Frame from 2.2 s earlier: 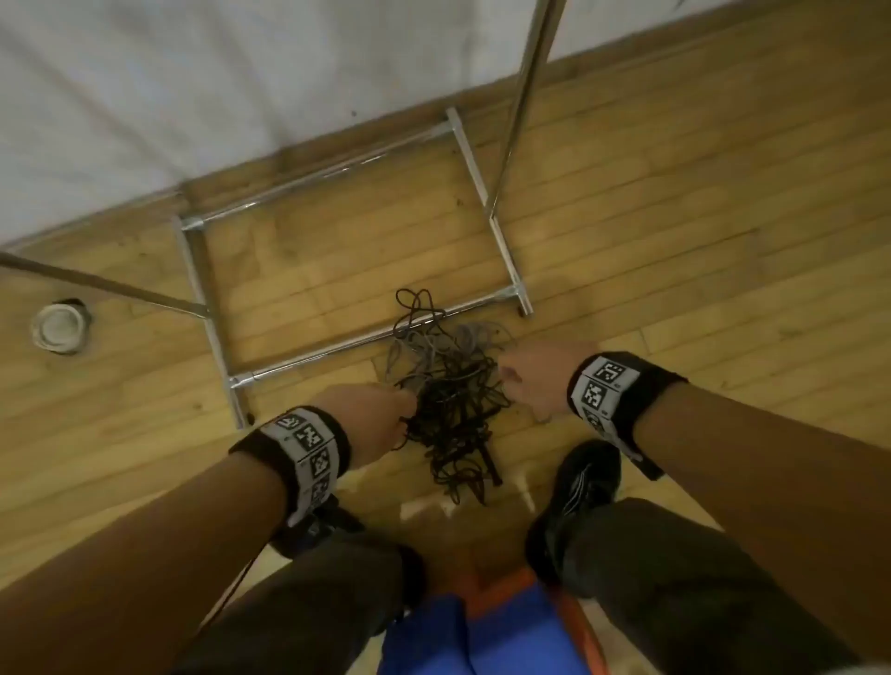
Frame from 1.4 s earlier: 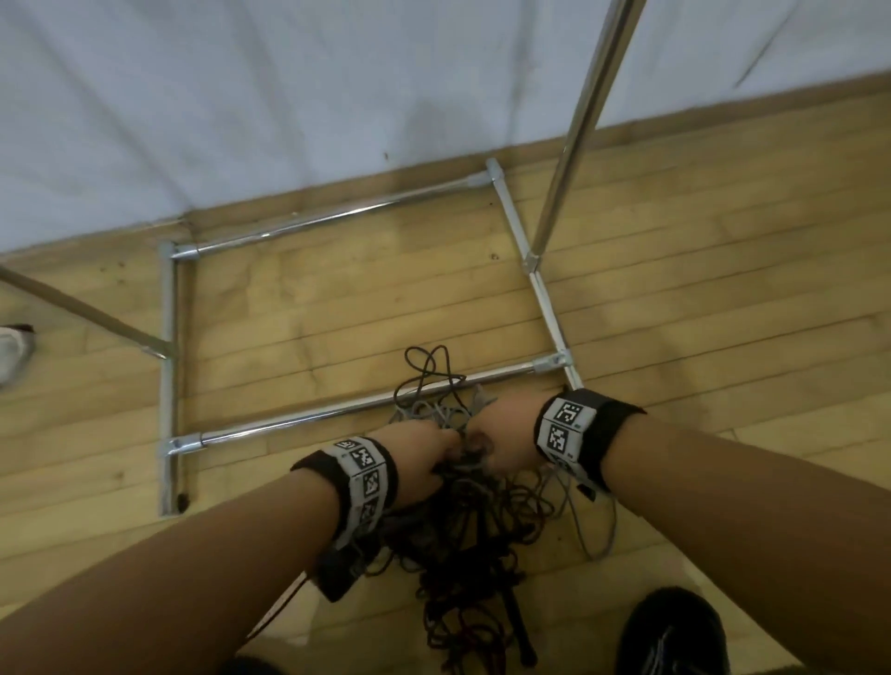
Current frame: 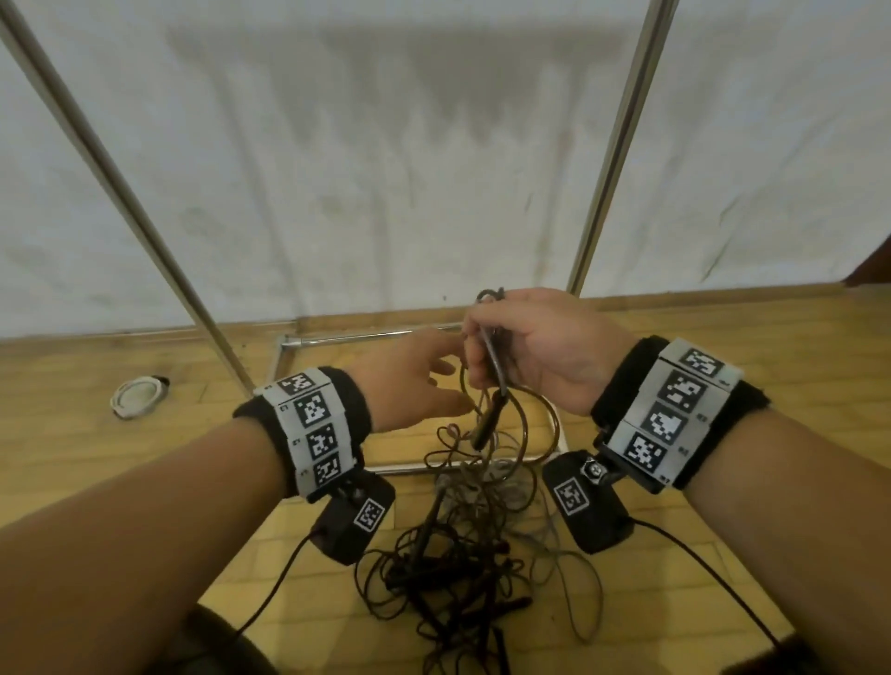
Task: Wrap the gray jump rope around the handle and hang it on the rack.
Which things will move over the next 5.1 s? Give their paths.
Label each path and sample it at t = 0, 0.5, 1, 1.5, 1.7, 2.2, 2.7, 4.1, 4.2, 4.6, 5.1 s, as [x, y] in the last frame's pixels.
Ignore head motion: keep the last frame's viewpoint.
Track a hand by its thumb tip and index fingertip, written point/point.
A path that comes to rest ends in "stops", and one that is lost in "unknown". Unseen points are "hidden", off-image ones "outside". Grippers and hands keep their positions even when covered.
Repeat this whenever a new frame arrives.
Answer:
gray jump rope with dark handles: [493, 397] [446, 386] [439, 380] [314, 254] [314, 267] [382, 369] [316, 263] [353, 340] [444, 365] [423, 395] [352, 298]
left hand: [478, 406]/[491, 360] [419, 335]/[433, 349] [448, 312]/[436, 341] [180, 95]/[209, 127] [245, 175]/[269, 169] [411, 300]/[402, 335] [246, 175]/[251, 209] [277, 265]/[278, 251] [288, 268]/[293, 248] [444, 345]/[456, 343] [239, 172]/[240, 192]
right hand: [471, 315]/[459, 333] [471, 307]/[468, 326] [433, 344]/[425, 343] [516, 429]/[537, 465] [512, 410]/[528, 447] [464, 325]/[469, 356] [523, 385]/[531, 415] [541, 309]/[553, 355] [566, 217]/[553, 283] [459, 324]/[453, 349] [539, 353]/[550, 384]

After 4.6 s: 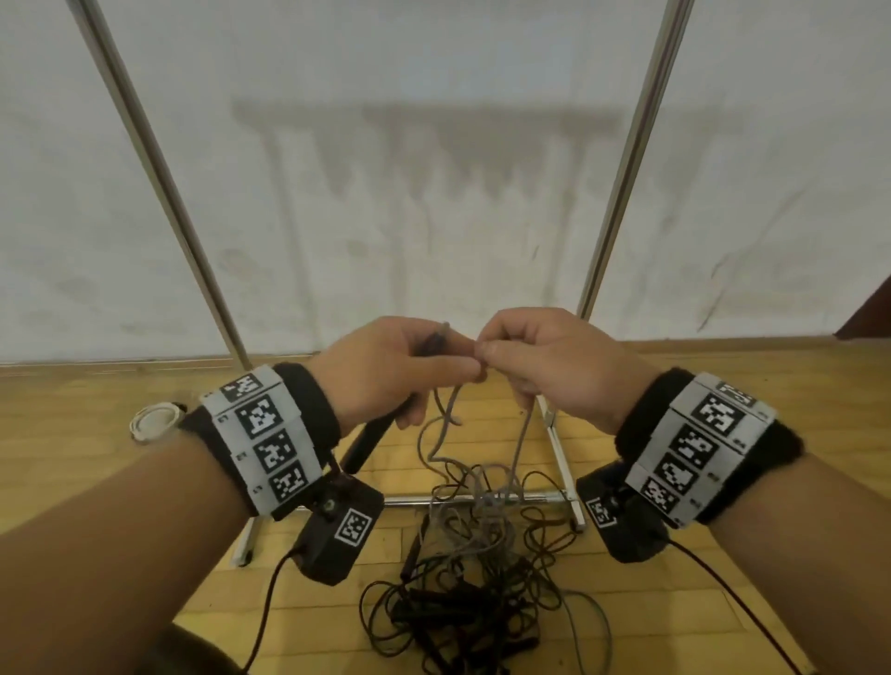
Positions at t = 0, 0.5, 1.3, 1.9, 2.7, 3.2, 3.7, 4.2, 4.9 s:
gray jump rope with dark handles: [448, 411] [387, 325] [436, 404] [340, 344] [429, 382] [343, 353] [442, 407] [375, 318] [469, 401]
left hand: [472, 362]/[480, 363] [309, 218]/[309, 233] [435, 308]/[455, 300] [308, 238]/[317, 260] [426, 297]/[413, 325] [313, 275]/[320, 297] [470, 333]/[446, 360] [331, 226]/[328, 251] [489, 342]/[484, 363]
right hand: [483, 346]/[478, 368] [550, 379]/[559, 408] [507, 352]/[500, 377] [562, 386]/[580, 418] [499, 356]/[507, 384] [576, 398]/[599, 432] [498, 342]/[496, 371] [551, 378]/[558, 405] [506, 327]/[506, 356]

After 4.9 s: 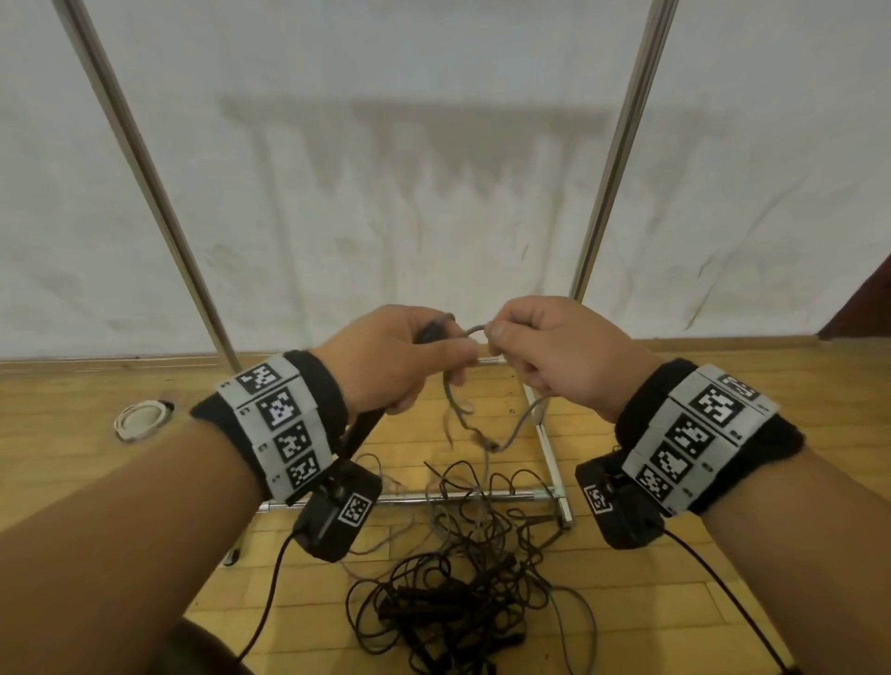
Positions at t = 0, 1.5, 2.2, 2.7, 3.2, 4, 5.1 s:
gray jump rope with dark handles: [454, 397] [417, 409] [358, 245] [373, 278] [410, 374] [432, 284] [420, 371]
left hand: [474, 339]/[468, 359] [449, 399]/[473, 400] [283, 234]/[300, 225] [334, 251]/[347, 253] [428, 326]/[450, 329] [415, 254]/[408, 239] [404, 398]/[400, 383]
right hand: [491, 324]/[490, 352] [490, 379]/[464, 341] [603, 305]/[595, 321] [577, 383]/[583, 372] [412, 371]/[409, 338] [473, 285]/[453, 306] [481, 313]/[482, 340]

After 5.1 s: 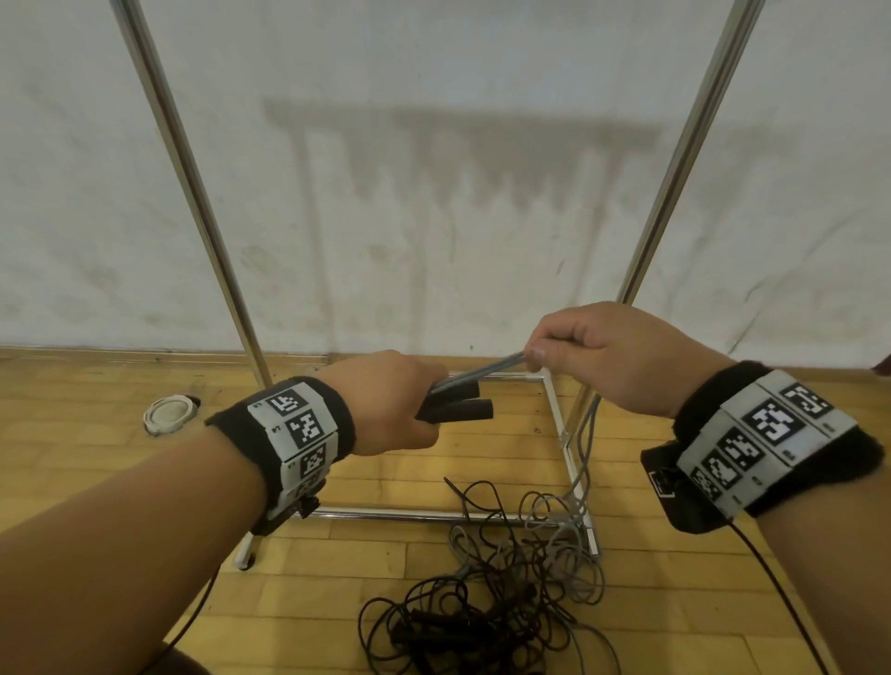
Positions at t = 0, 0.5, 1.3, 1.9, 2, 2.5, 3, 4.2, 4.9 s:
gray jump rope with dark handles: [457, 398] [481, 401] [448, 354] [519, 417] [513, 394] [407, 315] [505, 440] [458, 343] [515, 430]
left hand: [437, 423]/[434, 408] [474, 428]/[486, 412] [433, 361]/[423, 357] [499, 422]/[501, 409] [494, 406]/[486, 403] [394, 334]/[391, 342] [474, 433]/[480, 419] [435, 360]/[446, 331] [493, 429]/[487, 385]
right hand: [528, 342]/[526, 370] [547, 324]/[541, 354] [476, 392]/[486, 408] [515, 361]/[520, 379] [511, 349]/[513, 372] [462, 420]/[467, 447] [511, 371]/[522, 396] [479, 410]/[492, 439] [506, 377]/[510, 410]

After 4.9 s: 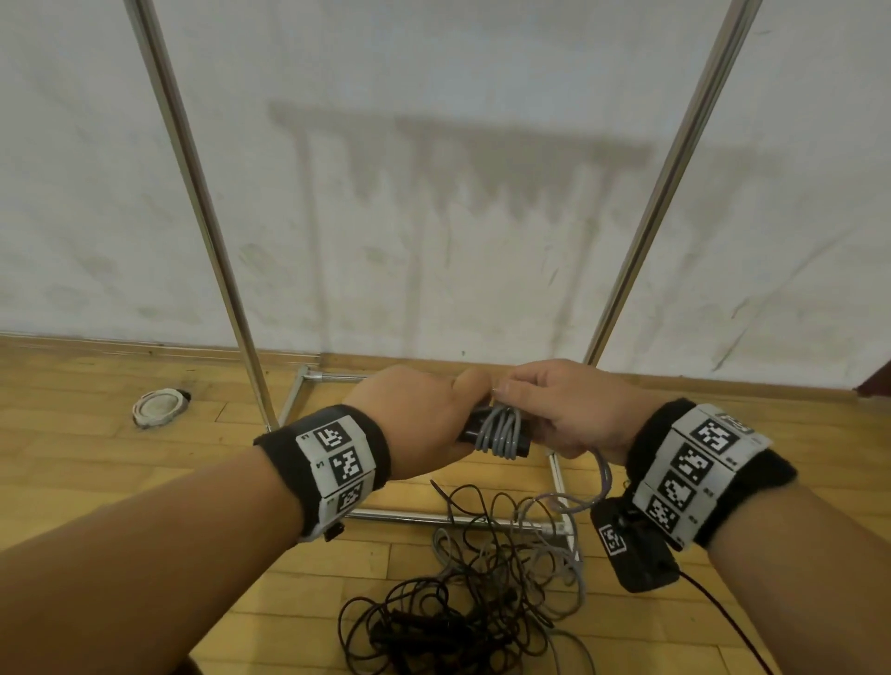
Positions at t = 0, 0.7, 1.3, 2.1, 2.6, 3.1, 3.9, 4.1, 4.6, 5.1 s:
gray jump rope with dark handles: [497, 430] [461, 363] [449, 350] [437, 333] [447, 324] [497, 500] [452, 358] [457, 351] [486, 464] [461, 357]
left hand: [476, 429]/[473, 387] [500, 412]/[454, 309] [485, 416]/[482, 336] [453, 343]/[452, 356] [475, 356]/[456, 357] [453, 528]/[463, 486] [451, 361]/[451, 384] [457, 359]/[460, 372] [457, 493]/[485, 447] [487, 383]/[468, 385]
right hand: [490, 378]/[493, 411] [484, 344]/[485, 399] [470, 338]/[470, 388] [458, 380]/[464, 403] [467, 386]/[483, 416] [497, 447]/[516, 456] [480, 409]/[486, 445] [488, 418]/[503, 449] [487, 443]/[507, 458] [487, 403]/[486, 431]

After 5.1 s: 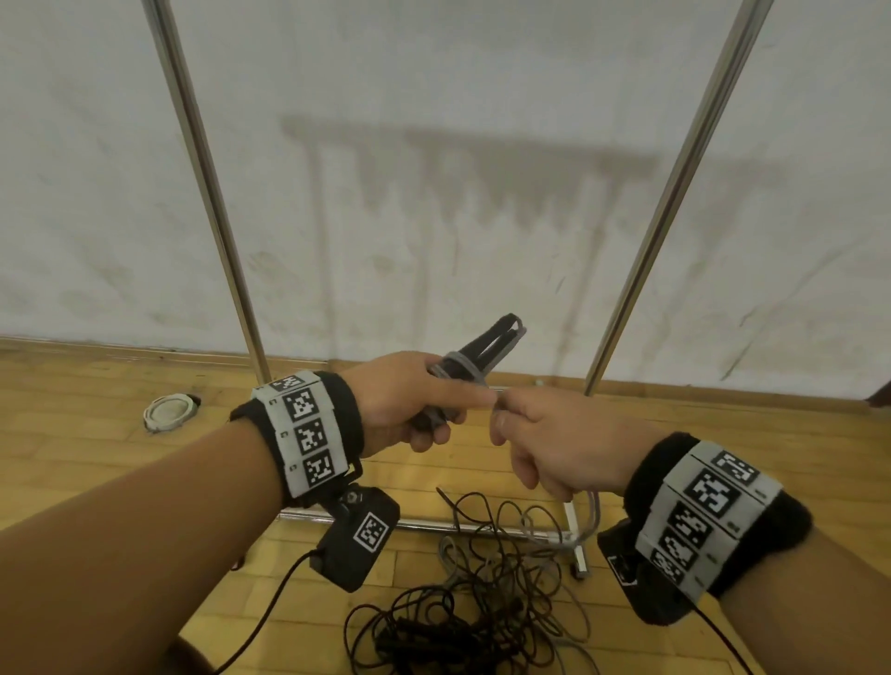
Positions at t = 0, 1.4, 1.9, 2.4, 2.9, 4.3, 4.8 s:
gray jump rope with dark handles: [469, 365] [475, 373] [448, 355] [512, 477] [454, 378] [444, 378] [457, 392]
left hand: [495, 391]/[476, 393] [491, 388]/[477, 391] [453, 340]/[457, 365] [491, 494]/[495, 481] [482, 385]/[469, 388] [456, 400]/[450, 390] [483, 380]/[475, 393]
right hand: [495, 411]/[494, 439] [495, 422]/[494, 448] [508, 414]/[507, 444] [499, 429]/[502, 444] [493, 428]/[504, 455] [467, 419]/[479, 436] [512, 417]/[512, 437]

